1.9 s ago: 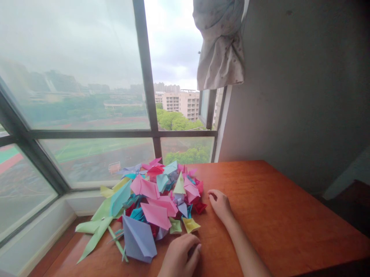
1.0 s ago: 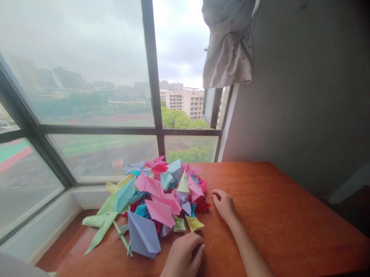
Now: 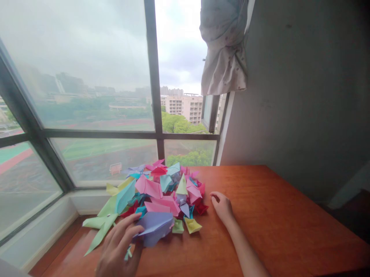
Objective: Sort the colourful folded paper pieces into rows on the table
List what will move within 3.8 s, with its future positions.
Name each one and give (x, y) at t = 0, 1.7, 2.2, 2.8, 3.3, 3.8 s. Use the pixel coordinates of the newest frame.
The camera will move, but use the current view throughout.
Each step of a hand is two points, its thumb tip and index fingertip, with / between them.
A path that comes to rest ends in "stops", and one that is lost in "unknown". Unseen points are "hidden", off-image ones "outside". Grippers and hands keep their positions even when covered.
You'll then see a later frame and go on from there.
lavender paper airplane: (156, 226) (228, 196) (218, 182) (212, 170) stops
left hand: (141, 236)/(143, 232) (128, 254)/(130, 241) (138, 224)/(139, 217) unknown
right hand: (213, 197)/(209, 195) (234, 203)/(233, 201) (222, 188)/(223, 189) (215, 175)/(216, 174) (215, 176)/(216, 177) (210, 183)/(210, 181)

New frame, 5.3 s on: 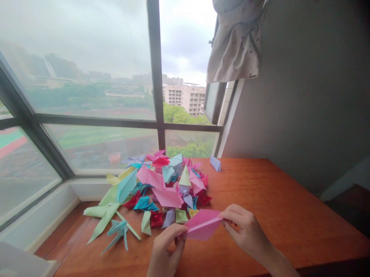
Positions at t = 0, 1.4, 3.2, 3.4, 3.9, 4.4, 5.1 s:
pink paper airplane: (203, 224) (240, 164) (227, 162) stops
pink paper airplane: (169, 197) (169, 197) (169, 197) (169, 197) (177, 193) (203, 178) (204, 174)
right hand: (225, 220)/(218, 221) (243, 172)/(244, 173) (230, 168)/(229, 169) (222, 169)/(221, 170) (219, 171)/(218, 172) (211, 182)/(210, 170) (214, 176)/(212, 177)

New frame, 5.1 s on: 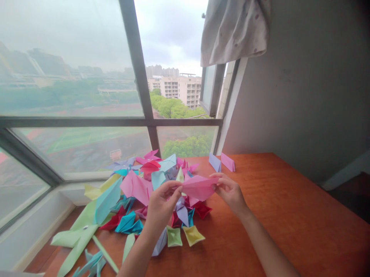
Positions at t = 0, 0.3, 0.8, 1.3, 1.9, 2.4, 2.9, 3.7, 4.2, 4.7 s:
pink paper airplane: (199, 187) (206, 180) (248, 157) (240, 161) stops
pink paper airplane: (193, 192) (193, 192) (193, 192) (193, 192) (193, 192) (192, 190) (203, 177) (201, 187) (196, 187) hidden
left hand: (183, 189)/(183, 187) (180, 187)/(179, 185) (188, 193)/(189, 190) (188, 194)/(191, 191) (186, 194)/(190, 191) (176, 188)/(179, 185) (178, 191)/(183, 185) (181, 190)/(183, 186) (180, 188)/(181, 186) (182, 190)/(183, 189)
right hand: (213, 185)/(210, 186) (221, 181)/(220, 182) (252, 165)/(252, 167) (245, 167)/(245, 167) (244, 164)/(243, 163) (193, 199)/(190, 183) (215, 175)/(212, 174) (215, 173)/(208, 174) (207, 186)/(205, 186) unknown

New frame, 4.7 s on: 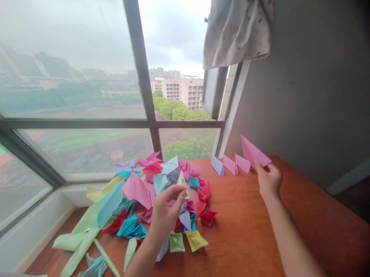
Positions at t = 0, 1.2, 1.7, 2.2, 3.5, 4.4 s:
pink paper airplane: (143, 192) (143, 192) (142, 185) (143, 183) (195, 183) (198, 185)
left hand: (186, 193)/(186, 192) (195, 204)/(199, 205) (162, 187)/(162, 183) (151, 189)/(152, 193) (179, 188)/(179, 181) (188, 198)/(194, 193)

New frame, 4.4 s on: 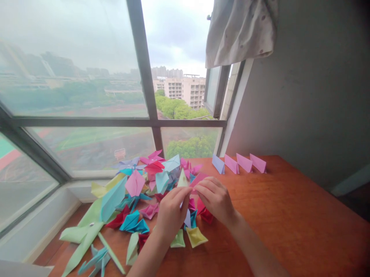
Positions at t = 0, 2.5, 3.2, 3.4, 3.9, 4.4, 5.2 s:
pink paper airplane: (198, 182) (272, 162) stops
light green paper airplane: (183, 179) (183, 179) (183, 179) (181, 186) (188, 178) (202, 179) (208, 192)
left hand: (188, 195)/(194, 191) (180, 191)/(184, 185) (185, 196)/(183, 187) (186, 197)/(184, 188) (185, 194)/(187, 181) (192, 198)/(198, 184) (188, 193)/(189, 190)
right hand: (199, 192)/(192, 191) (234, 163)/(233, 160) (213, 179)/(210, 177) (212, 179)/(209, 178) (209, 180)/(205, 176) (208, 181)/(204, 182) (225, 175)/(213, 179)

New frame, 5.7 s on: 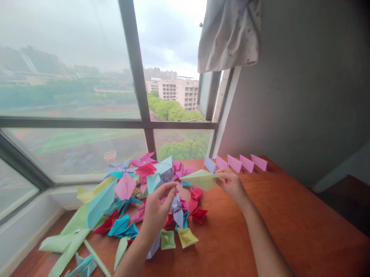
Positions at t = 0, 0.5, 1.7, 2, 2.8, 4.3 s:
light green paper airplane: (202, 179) (281, 155) (270, 163) stops
light blue paper airplane: (153, 183) (153, 183) (153, 183) (153, 183) (152, 178) (191, 191)
left hand: (176, 191)/(178, 186) (185, 199)/(187, 194) (180, 200)/(187, 195) (173, 194)/(179, 190) (162, 190)/(161, 182) (190, 212)/(201, 197)
right hand: (214, 181)/(214, 178) (281, 165)/(284, 170) (259, 165)/(261, 163) (226, 169)/(226, 166) (208, 182)/(208, 179) (199, 186)/(198, 177)

